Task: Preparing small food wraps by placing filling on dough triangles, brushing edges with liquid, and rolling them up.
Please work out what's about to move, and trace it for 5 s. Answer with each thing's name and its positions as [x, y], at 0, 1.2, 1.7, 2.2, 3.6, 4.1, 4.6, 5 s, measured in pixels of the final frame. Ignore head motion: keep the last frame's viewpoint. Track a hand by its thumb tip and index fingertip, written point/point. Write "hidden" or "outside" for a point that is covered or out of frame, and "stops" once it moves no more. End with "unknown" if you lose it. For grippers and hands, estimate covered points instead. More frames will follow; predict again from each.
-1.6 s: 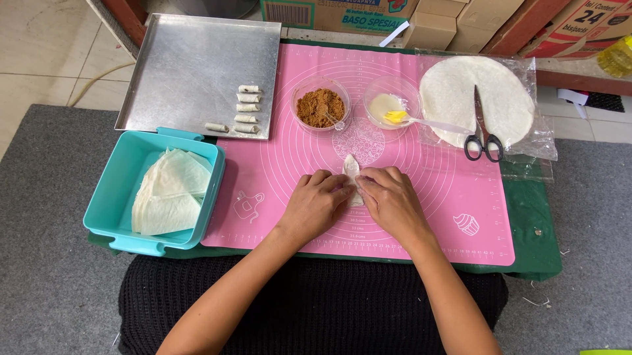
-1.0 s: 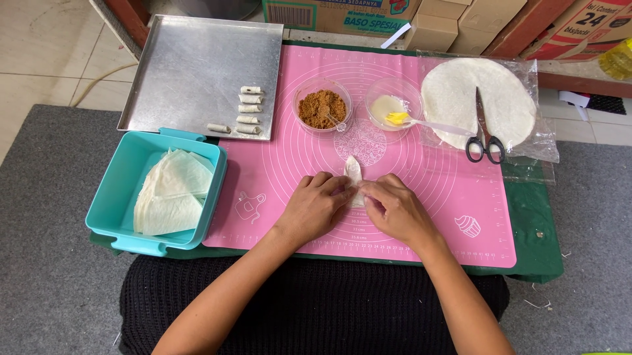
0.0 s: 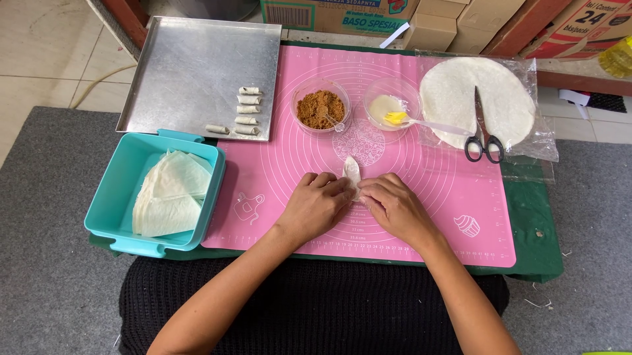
left hand: [347, 204]/[350, 195] [343, 196]/[345, 192] [346, 197]/[346, 193] [344, 192]/[345, 189] [346, 190]/[347, 183] [346, 185]/[346, 182] [344, 185]/[346, 178] [347, 180]/[348, 176]
right hand: [362, 199]/[358, 197] [363, 199]/[357, 196] [359, 195]/[357, 192] [361, 193]/[360, 192] [360, 191]/[358, 186] [360, 189]/[358, 183] [360, 186]/[359, 183] [362, 184]/[359, 178]

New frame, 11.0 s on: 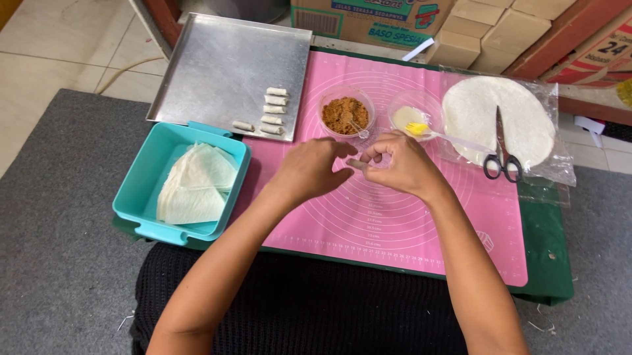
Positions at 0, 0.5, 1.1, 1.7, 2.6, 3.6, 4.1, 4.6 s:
small filled dough roll: [357, 164] [264, 106] [249, 111] stops
white dough triangle: hidden hidden hidden hidden hidden [199, 178] [320, 174] [393, 166]
left hand: [348, 172]/[352, 159] [250, 100]/[258, 92] [232, 102]/[237, 100] [231, 105]/[237, 103] [186, 159]/[188, 158] [176, 184]/[174, 177] [308, 156]/[325, 144] [370, 168]/[376, 164]
right hand: [362, 173]/[364, 166] [260, 113]/[270, 111] [248, 111]/[257, 111] [244, 110]/[254, 110] [219, 159]/[219, 158] [189, 162]/[192, 160] [335, 150]/[336, 152] [409, 167]/[410, 168]

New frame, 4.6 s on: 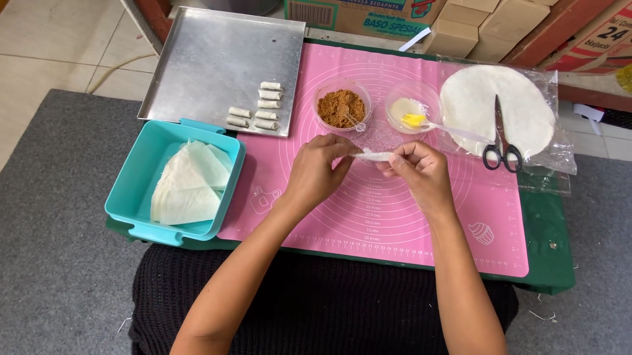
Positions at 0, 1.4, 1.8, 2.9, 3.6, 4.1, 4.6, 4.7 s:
white dough triangle: [373, 156] [377, 173] [374, 180] [365, 182] [366, 180] [360, 179] stops
left hand: [351, 159]/[357, 155] [344, 173]/[347, 155] [353, 164]/[359, 145] [360, 172]/[359, 168] [354, 176]/[359, 169] [339, 160]/[341, 153] [304, 111]/[297, 101] [304, 109]/[297, 100]
right hand: [389, 156]/[390, 156] [383, 172]/[392, 160] [379, 187]/[383, 171] [364, 198]/[363, 193] [382, 197]/[379, 188] [376, 177]/[374, 166] [341, 126]/[354, 134] [340, 129]/[353, 137]

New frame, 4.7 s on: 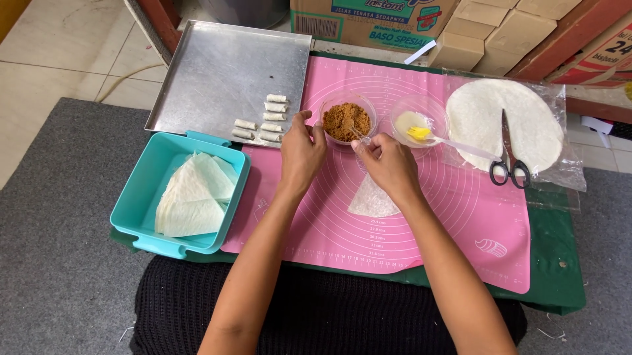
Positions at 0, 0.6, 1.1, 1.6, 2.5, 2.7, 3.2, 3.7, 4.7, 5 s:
small clear plastic spoon: [357, 133] [357, 132] [355, 125] [346, 119] [340, 127] [338, 125] [355, 120] [392, 164] [401, 196] [399, 199]
left hand: [319, 126]/[312, 116] [322, 127]/[315, 115] [319, 126]/[315, 119] [318, 127]/[316, 118] [318, 127]/[318, 118] [318, 127]/[318, 118] [317, 128]/[316, 117] [333, 128]/[331, 122] [356, 208]/[354, 198] [357, 209]/[354, 199]
right hand: [354, 147]/[367, 155] [363, 146]/[367, 151] [366, 130]/[369, 136] [355, 121]/[360, 126] [346, 130]/[351, 133] [347, 123]/[349, 131] [375, 121]/[373, 128] [414, 164]/[410, 172] [420, 202]/[417, 205] [415, 204]/[415, 204]

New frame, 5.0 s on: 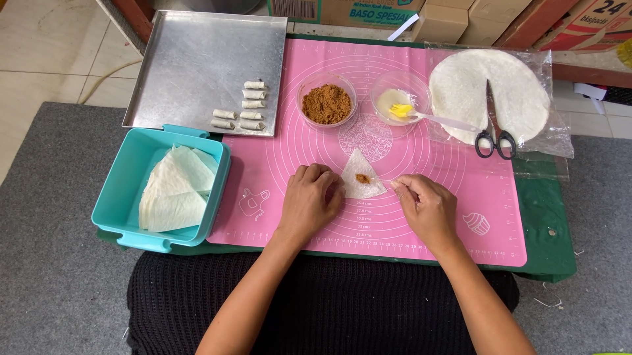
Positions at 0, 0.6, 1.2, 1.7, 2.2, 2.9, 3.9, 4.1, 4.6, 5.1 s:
small clear plastic spoon: [379, 179] [374, 191] [381, 178] [351, 110] [337, 113] hidden hidden hidden hidden [345, 111]
yellow pastry brush with clear handle: [433, 118] [433, 118] [433, 118] [433, 118] [433, 118] [434, 118] [462, 119] [469, 121] [479, 113] [459, 127]
left hand: [339, 193]/[336, 183] [339, 193]/[336, 184] [340, 193]/[337, 184] [339, 193]/[335, 185] [337, 193]/[335, 185] [367, 131]/[373, 128] [385, 116]/[384, 118] [385, 116]/[383, 117] [383, 115]/[385, 116] [366, 151]/[373, 147]
right hand: [396, 184]/[396, 184] [391, 198]/[391, 198] [400, 184]/[398, 187] [363, 115]/[365, 121] [345, 110]/[352, 116] [437, 133]/[457, 117] [477, 119]/[481, 110] [486, 118]/[488, 110] [509, 116]/[511, 102] [493, 134]/[491, 123]

